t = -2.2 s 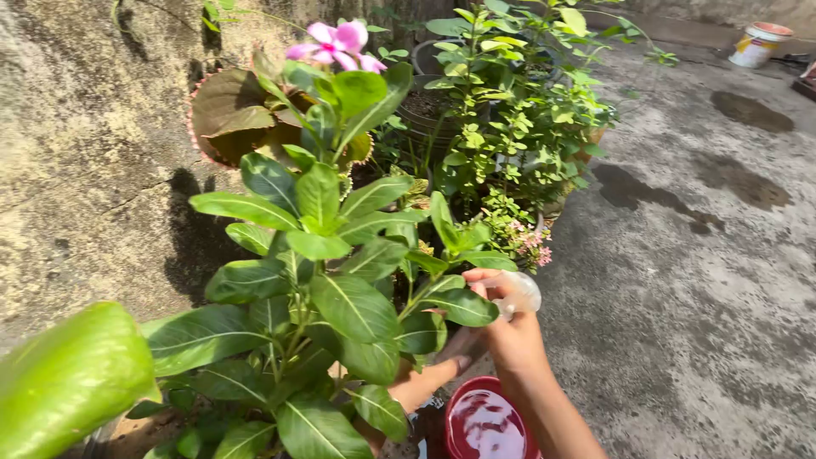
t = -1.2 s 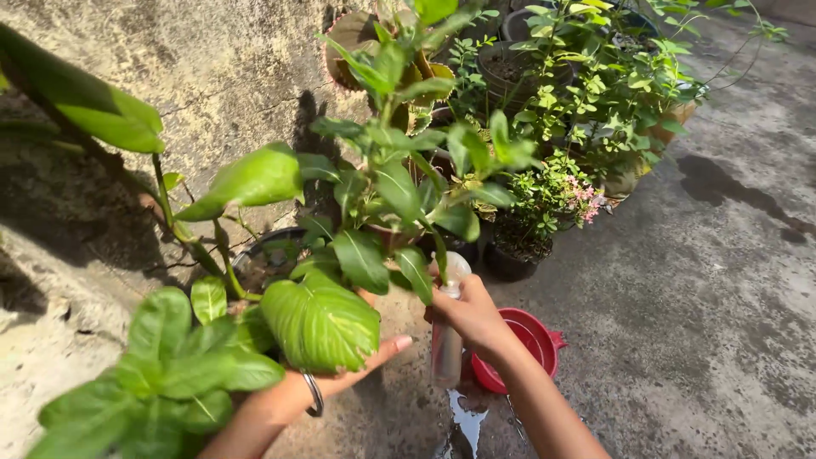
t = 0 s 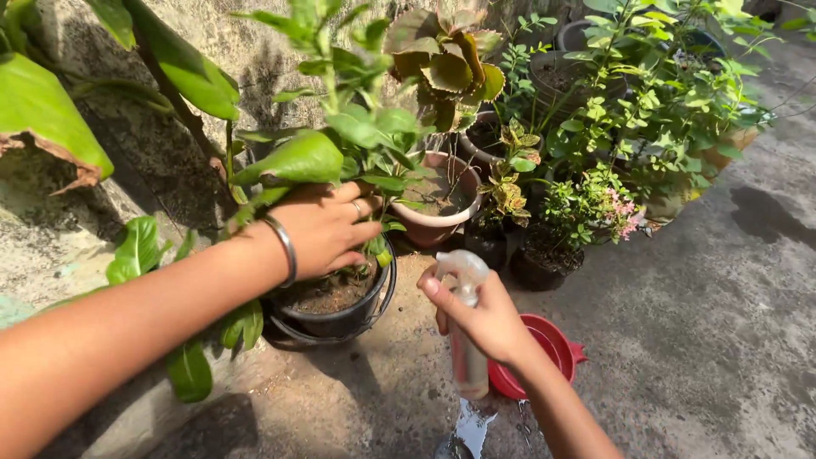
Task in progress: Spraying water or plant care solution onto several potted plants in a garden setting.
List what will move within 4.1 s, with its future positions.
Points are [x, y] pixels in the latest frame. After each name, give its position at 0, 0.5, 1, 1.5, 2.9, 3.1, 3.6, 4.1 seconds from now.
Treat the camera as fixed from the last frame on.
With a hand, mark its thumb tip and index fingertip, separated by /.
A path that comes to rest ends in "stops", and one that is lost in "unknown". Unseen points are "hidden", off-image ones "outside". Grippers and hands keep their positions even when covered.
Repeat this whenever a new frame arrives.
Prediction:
clear plastic spray bottle: [467, 326] [418, 341] [390, 305] [362, 322] [405, 309] [402, 313] [356, 321] [330, 331]
left hand: [361, 264]/[374, 230] [360, 234]/[369, 202] [358, 222]/[367, 197] [357, 223]/[361, 201] [356, 230]/[366, 206] [354, 228]/[361, 205] stops
right hand: [426, 286]/[430, 284] [365, 315]/[382, 304] [345, 296]/[372, 287] [323, 318]/[358, 313] [365, 290]/[400, 297] [361, 294]/[396, 301] [317, 322]/[346, 311] [296, 334]/[331, 331]

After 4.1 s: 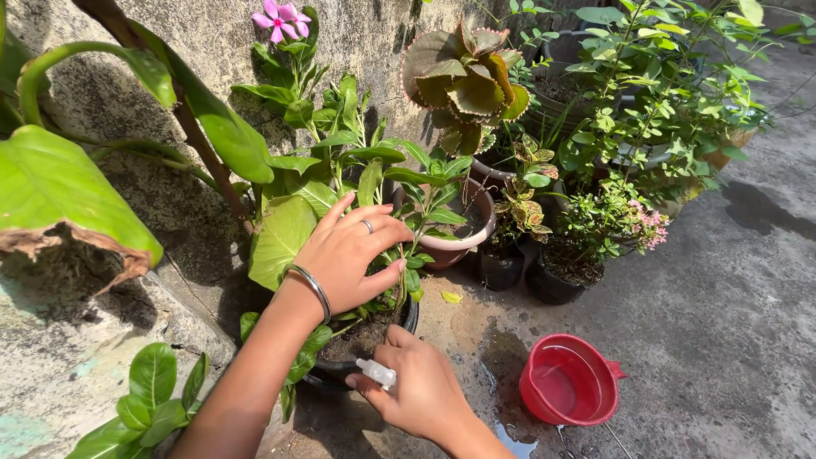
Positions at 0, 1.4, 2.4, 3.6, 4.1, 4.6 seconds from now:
clear plastic spray bottle: [385, 379] [440, 343] [426, 350] [398, 377] [409, 372] [430, 362]
right hand: [351, 386]/[386, 378] [401, 335]/[425, 332] [387, 348]/[426, 340] [357, 388]/[395, 376] [372, 379]/[404, 364] [391, 361]/[420, 349]

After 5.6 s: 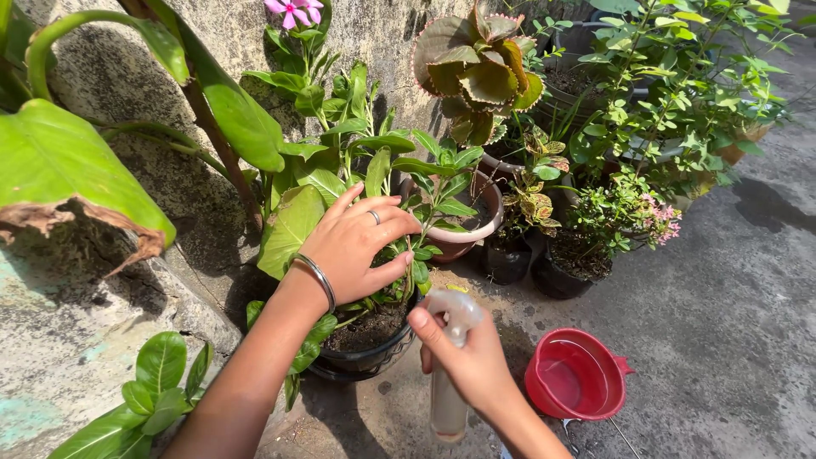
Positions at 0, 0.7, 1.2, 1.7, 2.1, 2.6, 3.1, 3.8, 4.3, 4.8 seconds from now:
clear plastic spray bottle: [450, 365] [471, 348] [513, 345] [560, 333] [589, 344] [622, 360] [613, 397] [693, 401] [680, 430] [657, 424]
left hand: [409, 257]/[412, 231] [407, 259]/[410, 233] [383, 246]/[394, 195] [334, 284]/[354, 202] [318, 283]/[352, 239] [386, 287]/[405, 229] [332, 447]/[309, 382] [431, 259]/[429, 240] [426, 291]/[423, 265] [445, 298]/[445, 260]
right hand: [415, 315]/[414, 324] [411, 323]/[440, 326] [451, 296]/[471, 310] [485, 272]/[512, 289] [506, 282]/[540, 302] [524, 318]/[546, 328] [511, 351]/[540, 354] [580, 328]/[611, 338] [561, 379]/[594, 375] [549, 362]/[600, 369]

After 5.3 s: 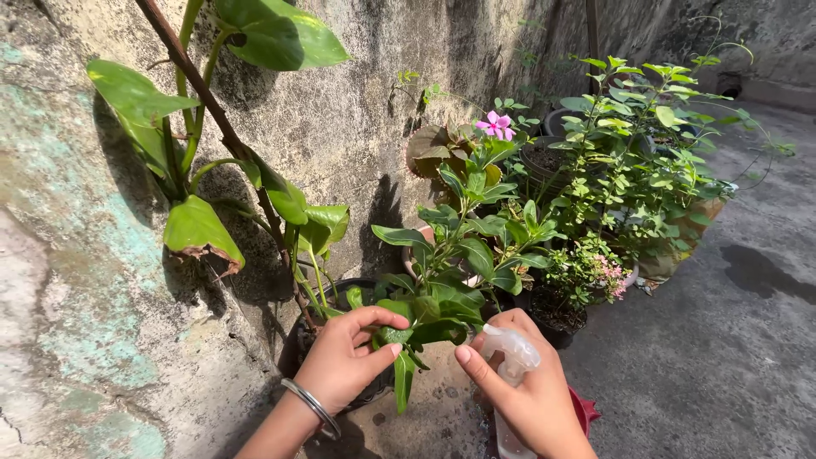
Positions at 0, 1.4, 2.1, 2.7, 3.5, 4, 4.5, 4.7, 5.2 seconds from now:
clear plastic spray bottle: [513, 386] [481, 391] [441, 382] [535, 376] [548, 347] [531, 344] [520, 342] [542, 345] [576, 351]
left hand: [398, 350]/[402, 328] [315, 415]/[334, 412] [316, 413]/[347, 407] [407, 328]/[436, 298] [436, 319]/[447, 298] [434, 324]/[438, 308] [427, 319]/[435, 304] [421, 314]/[429, 302] [466, 313]/[485, 257]
right hand: [462, 350]/[479, 348] [429, 379]/[452, 383] [388, 373]/[420, 367] [482, 326]/[500, 343] [507, 301]/[534, 328] [485, 299]/[507, 330] [474, 305]/[492, 319] [499, 300]/[519, 328] [536, 283]/[541, 309]

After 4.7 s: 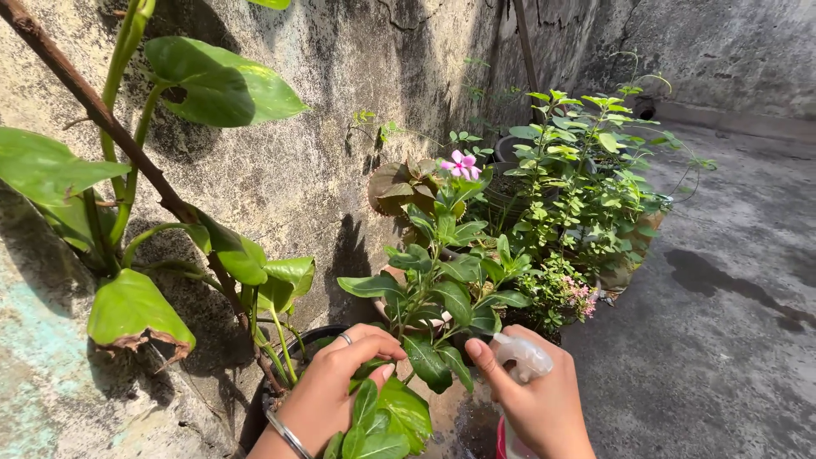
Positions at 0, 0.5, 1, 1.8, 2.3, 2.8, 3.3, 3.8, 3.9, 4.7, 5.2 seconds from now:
clear plastic spray bottle: [522, 389] [556, 392] [580, 399] [565, 379] [536, 387] [591, 381] [589, 384] [587, 393] [586, 396] [613, 403] [614, 403]
left hand: [390, 372]/[397, 357] [439, 365]/[452, 301] [431, 386]/[440, 310] [453, 384]/[457, 355] [450, 387]/[457, 361] [448, 373]/[452, 329] [448, 371]/[450, 332] [444, 363]/[442, 332] [441, 362]/[442, 330] [468, 340]/[469, 309] [489, 321]/[491, 301]
right hand: [471, 345]/[495, 372] [506, 324]/[515, 349] [536, 324]/[543, 353] [513, 338]/[526, 359] [479, 357]/[513, 379] [553, 325]/[557, 343] [555, 323]/[557, 352] [552, 326]/[558, 350] [555, 328]/[561, 362] [571, 327]/[583, 365] [582, 325]/[589, 360]

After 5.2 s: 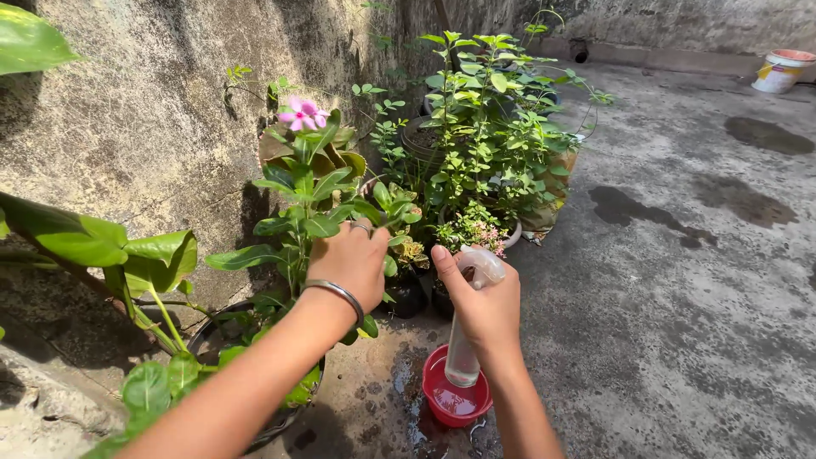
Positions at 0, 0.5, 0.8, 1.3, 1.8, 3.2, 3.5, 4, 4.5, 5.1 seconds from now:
clear plastic spray bottle: [469, 316] [472, 321] [476, 324] [476, 331] [473, 320] [529, 330] [522, 331] [448, 353] [410, 363] [437, 341]
left hand: [372, 263]/[375, 244] [373, 306]/[366, 268] [375, 311]/[361, 276] [389, 309]/[371, 273] [402, 288]/[397, 223] [386, 318]/[384, 305] [382, 310]/[369, 281] [322, 294]/[312, 259] [315, 284]/[315, 259] [304, 291]/[303, 262]
right hand: [437, 251]/[451, 283] [437, 262]/[457, 299] [434, 265]/[459, 293] [448, 268]/[455, 302] [445, 264]/[457, 293] [491, 274]/[497, 296] [489, 274]/[492, 300] [404, 319]/[425, 339] [363, 351]/[397, 359] [399, 298]/[410, 317]

